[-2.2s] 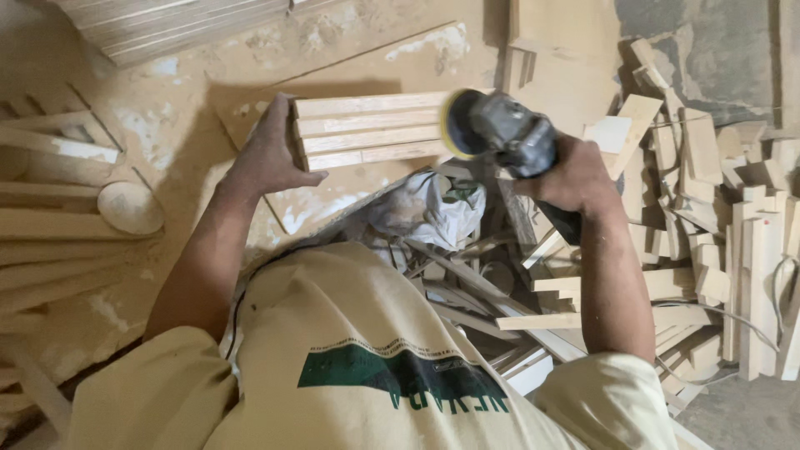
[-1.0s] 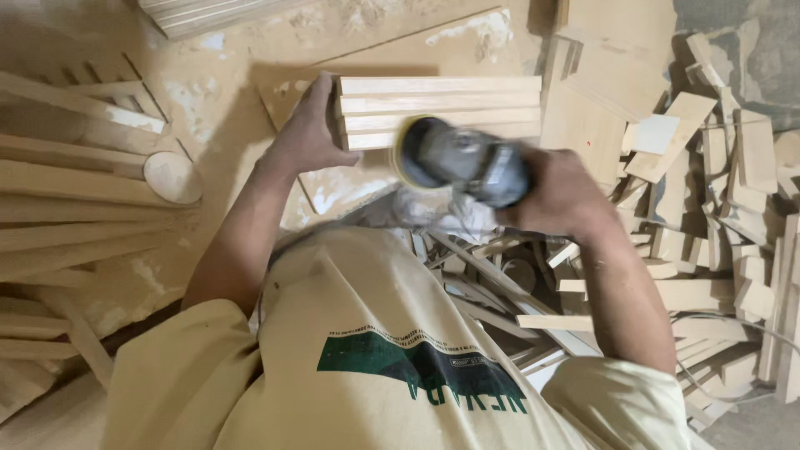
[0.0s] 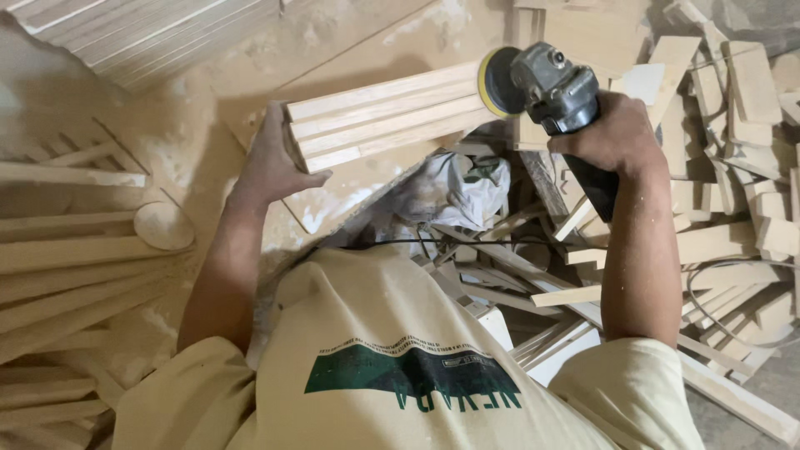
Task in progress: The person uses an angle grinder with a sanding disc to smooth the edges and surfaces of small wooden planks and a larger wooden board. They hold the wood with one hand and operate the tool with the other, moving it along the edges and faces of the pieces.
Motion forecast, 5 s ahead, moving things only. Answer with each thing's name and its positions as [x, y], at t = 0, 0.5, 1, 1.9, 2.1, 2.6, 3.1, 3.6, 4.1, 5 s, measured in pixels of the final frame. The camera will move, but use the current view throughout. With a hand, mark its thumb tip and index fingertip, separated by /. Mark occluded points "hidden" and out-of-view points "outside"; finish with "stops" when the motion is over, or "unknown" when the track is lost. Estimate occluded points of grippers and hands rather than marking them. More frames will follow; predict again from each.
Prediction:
angle grinder with yellow sanding disc: [559, 98] [450, 129] [547, 136] [500, 287] [504, 297] [552, 269] [557, 259] [522, 279] [498, 337] [417, 344]
stack of wooden boards: [394, 115] [365, 118] [377, 117] [374, 98] [368, 85] outside outside [365, 21] stops
square wooden board: hidden hidden hidden hidden hidden hidden hidden outside [440, 127] [385, 160]
left hand: [326, 178]/[293, 117] [326, 179]/[291, 117] [325, 177]/[286, 118] [381, 153]/[360, 76] [378, 138]/[347, 73] outside outside outside [426, 159]/[441, 151] [403, 134]/[392, 90]
right hand: [541, 151]/[566, 127] [459, 188]/[479, 151] [542, 190]/[561, 164] [512, 274]/[505, 272] [515, 286]/[506, 281] [561, 264]/[554, 260] [568, 254]/[556, 247] [530, 274]/[522, 270] [505, 332]/[504, 325] [420, 341]/[406, 334]

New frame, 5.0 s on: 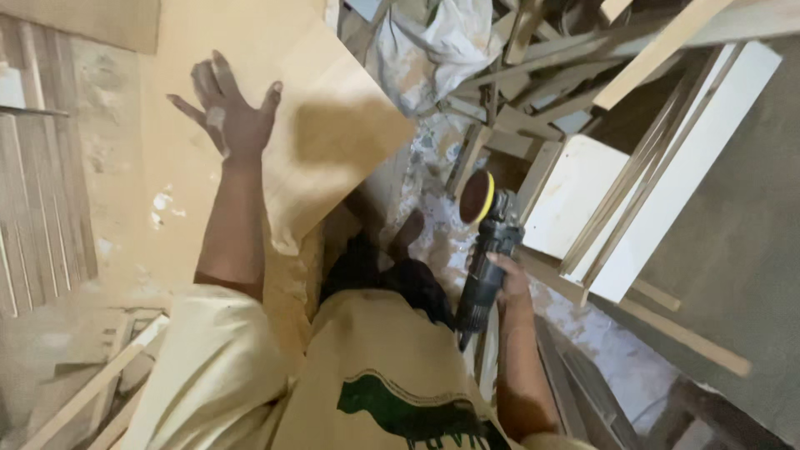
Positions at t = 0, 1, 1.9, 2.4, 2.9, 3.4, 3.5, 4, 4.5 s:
angle grinder with yellow sanding disc: [490, 256] [450, 180] [458, 236] [476, 247] [468, 236] [468, 245] [463, 246] [448, 202] [443, 198]
square wooden board: [294, 125] [277, 148] [288, 129] [293, 128] [289, 134] [278, 126] [261, 139] [272, 140] [272, 145]
left hand: [279, 82]/[215, 53] [304, 130]/[251, 102] [302, 133]/[258, 96] [341, 122]/[302, 63] [324, 122]/[288, 51] [279, 101]/[218, 55] [249, 104]/[173, 80] [309, 136]/[254, 103] [308, 134]/[256, 101]
right hand: [489, 254]/[474, 252] [442, 181]/[441, 164] [454, 232]/[450, 231] [470, 247]/[468, 243] [462, 242]/[461, 236] [464, 244]/[461, 234] [460, 242]/[458, 236] [441, 204]/[440, 193] [436, 199]/[432, 199]

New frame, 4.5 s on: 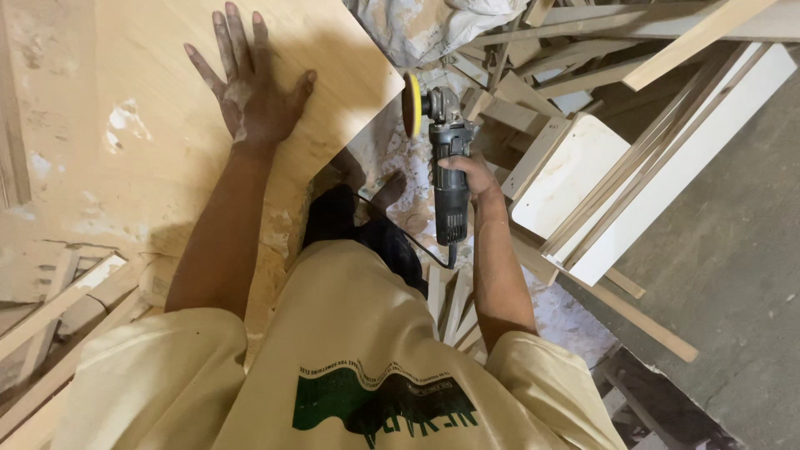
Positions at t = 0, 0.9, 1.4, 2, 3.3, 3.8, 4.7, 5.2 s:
angle grinder with yellow sanding disc: [448, 162] [461, 213] [460, 197] [455, 150] [461, 207] [463, 142] [472, 148] [506, 210]
left hand: [313, 67]/[254, 13] [233, 70]/[147, 30] [253, 112]/[178, 104] [320, 64]/[250, 20] [258, 112]/[188, 106] [321, 76]/[245, 35] [330, 79]/[259, 37] [336, 127]/[310, 76]
right hand: [440, 163]/[435, 162] [462, 207]/[460, 195] [456, 199]/[454, 185] [449, 151]/[446, 137] [459, 204]/[454, 191] [457, 146]/[453, 132] [469, 148]/[464, 134] [512, 211]/[500, 202]

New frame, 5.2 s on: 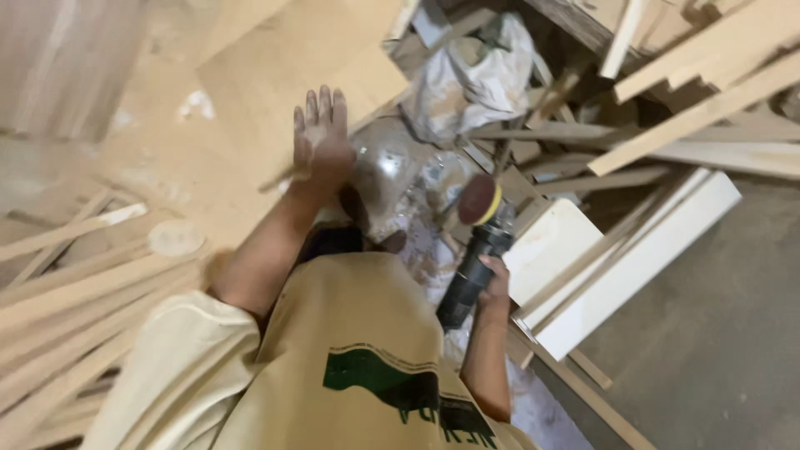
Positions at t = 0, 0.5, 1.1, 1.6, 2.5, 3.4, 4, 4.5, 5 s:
angle grinder with yellow sanding disc: [478, 256] [504, 268] [517, 276] [515, 278] [499, 268] [464, 258] [423, 214] [416, 215] [440, 232]
square wooden board: [300, 81] [275, 55] [321, 91] [312, 77] [302, 99] [307, 99] [311, 112] [309, 111] [299, 96]
left hand: [346, 137]/[336, 91] [213, 78]/[169, 58] [206, 139]/[208, 130] [198, 130]/[207, 128] [219, 128]/[241, 131] [293, 23]/[261, 29] [326, 98]/[296, 69] [326, 95]/[300, 69] [404, 104]/[358, 52]
right hand: [482, 257]/[474, 249] [512, 267]/[503, 257] [519, 277]/[503, 261] [516, 278]/[510, 257] [500, 271]/[502, 256] [464, 256]/[461, 246] [418, 211]/[417, 210] [412, 208]/[410, 211] [439, 230]/[436, 232]

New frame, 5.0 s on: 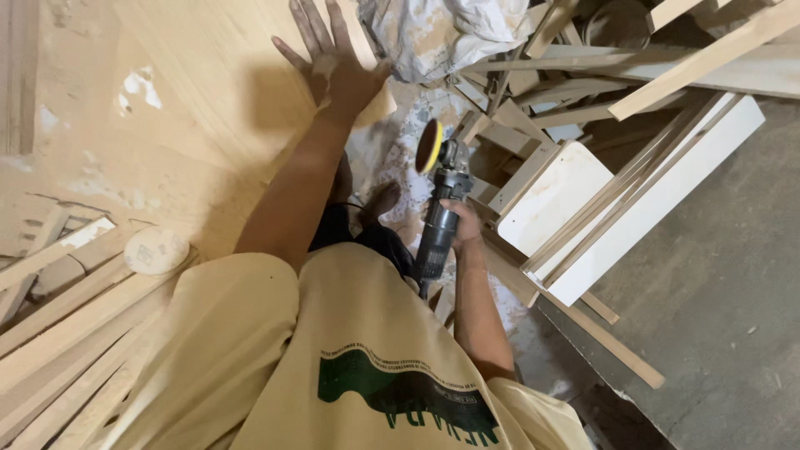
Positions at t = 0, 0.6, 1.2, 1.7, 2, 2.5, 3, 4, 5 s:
angle grinder with yellow sanding disc: [444, 202] [444, 166] [436, 154] [452, 189] [458, 188] [442, 165] [450, 161] [449, 167] [436, 166]
square wooden board: [262, 69] [263, 73] [261, 78] [259, 58] [251, 64] [239, 80] [270, 94] [267, 91] [250, 93]
left hand: [391, 63]/[327, 1] [316, 151]/[341, 104] [318, 142]/[341, 107] [291, 83]/[278, 49] [361, 96]/[328, 28] [321, 138]/[327, 94] [257, 27]/[184, 2] [305, 47]/[259, 35] [300, 101]/[272, 55]
right hand: [442, 201]/[439, 202] [440, 164]/[436, 160] [431, 154]/[427, 153] [451, 189]/[443, 187] [454, 186]/[445, 179] [438, 161]/[432, 153] [444, 157]/[440, 151] [445, 166]/[440, 156] [431, 164]/[426, 155]

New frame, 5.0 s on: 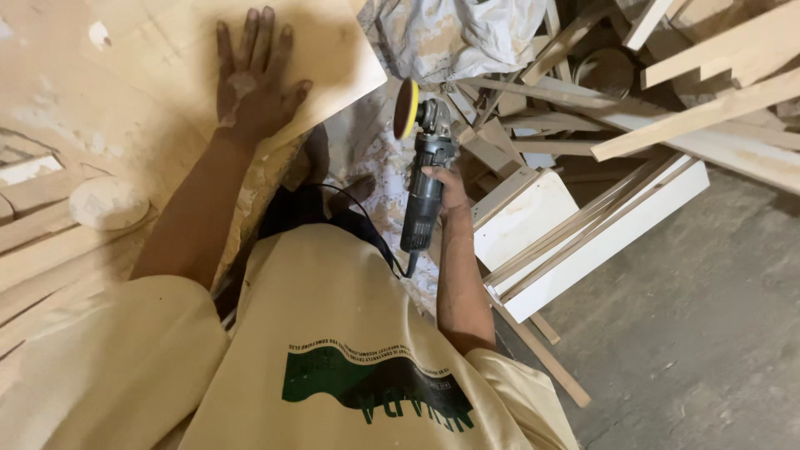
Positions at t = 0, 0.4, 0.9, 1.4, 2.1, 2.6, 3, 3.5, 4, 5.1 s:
angle grinder with yellow sanding disc: [428, 172] [407, 169] [421, 194] [466, 231] [497, 218] [509, 223] [521, 238] [519, 244] [517, 246] [516, 264]
square wooden board: [256, 60] [252, 60] [245, 48] [185, 13] outside outside outside outside outside [274, 44]
left hand: [309, 80]/[288, 25] [313, 80]/[290, 26] [349, 99]/[311, 34] [270, 42]/outside outside outside outside outside outside [157, 20]/outside
right hand: [424, 170]/[419, 159] [402, 166]/[398, 165] [420, 191]/[413, 185] [476, 234]/[470, 227] [507, 221]/[493, 200] [521, 224]/[509, 201] [525, 237]/[522, 215] [524, 250]/[523, 221] [519, 253]/[520, 222] [523, 269]/[516, 243]

